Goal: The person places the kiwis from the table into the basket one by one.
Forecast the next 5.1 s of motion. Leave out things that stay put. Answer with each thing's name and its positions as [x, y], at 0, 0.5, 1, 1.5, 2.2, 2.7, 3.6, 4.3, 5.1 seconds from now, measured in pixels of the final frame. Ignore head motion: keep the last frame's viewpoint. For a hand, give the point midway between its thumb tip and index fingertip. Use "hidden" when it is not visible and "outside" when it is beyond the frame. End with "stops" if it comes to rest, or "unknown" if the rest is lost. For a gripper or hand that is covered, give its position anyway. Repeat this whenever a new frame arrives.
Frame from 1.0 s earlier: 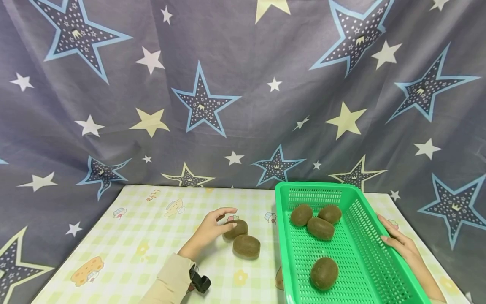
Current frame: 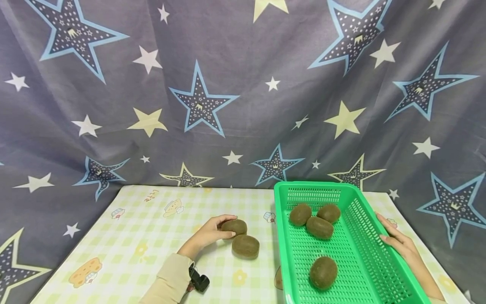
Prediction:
brown kiwi: [234, 229] [233, 229] [233, 226] [236, 222] [244, 220] [256, 219] [281, 221] [293, 222] [316, 243]
left hand: [231, 224] [230, 224] [230, 221] [232, 218] [241, 214] [252, 214] [277, 216] [289, 217] [273, 215]

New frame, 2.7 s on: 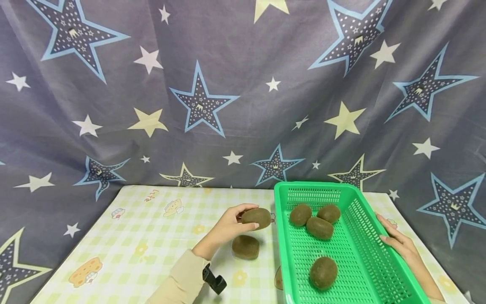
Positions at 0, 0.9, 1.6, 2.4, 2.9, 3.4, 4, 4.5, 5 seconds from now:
brown kiwi: [256, 219] [281, 221] [293, 222] [316, 243] stops
left hand: [252, 214] [277, 216] [289, 217] [273, 215] [253, 223] [244, 234] [244, 241] [244, 241] [244, 237]

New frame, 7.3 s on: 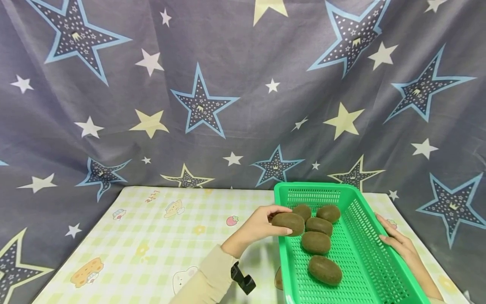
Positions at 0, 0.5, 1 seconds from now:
brown kiwi: [288, 224] [299, 227] [304, 229]
left hand: [286, 220] [297, 222] [301, 224]

